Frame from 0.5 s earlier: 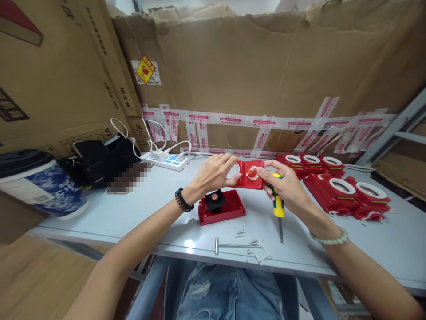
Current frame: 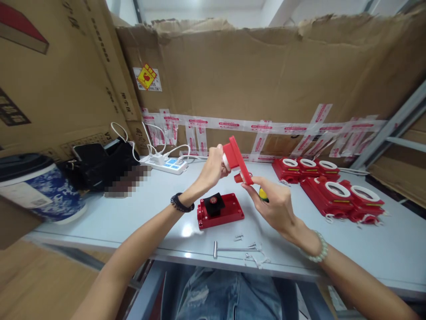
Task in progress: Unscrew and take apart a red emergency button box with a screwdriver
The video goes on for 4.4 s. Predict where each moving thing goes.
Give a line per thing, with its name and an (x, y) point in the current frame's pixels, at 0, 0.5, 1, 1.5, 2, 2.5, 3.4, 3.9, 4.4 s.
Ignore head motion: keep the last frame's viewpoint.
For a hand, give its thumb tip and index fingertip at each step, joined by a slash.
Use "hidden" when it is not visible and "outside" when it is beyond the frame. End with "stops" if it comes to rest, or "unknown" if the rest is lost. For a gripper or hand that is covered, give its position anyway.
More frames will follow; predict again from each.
red box lid with button: (238, 161) (246, 159) (242, 160) (233, 167) (241, 162) (241, 168) (250, 177) (248, 183) (253, 172)
yellow and green screwdriver: (264, 193) (271, 189) (267, 188) (260, 194) (266, 188) (265, 189) (289, 206) (291, 209) (287, 200)
red box base: (221, 212) (221, 212) (221, 212) (221, 212) (221, 212) (221, 212) (221, 212) (222, 209) (217, 178)
black square module with red center: (214, 203) (214, 203) (214, 203) (214, 203) (214, 203) (214, 203) (180, 181) (180, 183) hidden
white plastic ring: (226, 162) (232, 158) (227, 160) (220, 167) (187, 166) hidden hidden hidden hidden
left hand: (223, 143)/(228, 160) (235, 166)/(229, 150) (232, 163)/(222, 154) (218, 157)/(225, 173) (194, 168)/(189, 167) (204, 181)/(206, 174) (183, 186)/(177, 184) (214, 220)/(221, 195) (214, 186)/(216, 171)
right hand: (248, 187)/(245, 184) (250, 183)/(252, 179) (249, 183)/(250, 180) (249, 186)/(243, 184) (250, 183)/(249, 180) (248, 184)/(251, 181) (255, 178)/(264, 178) (257, 181)/(265, 180) (259, 172)/(266, 174)

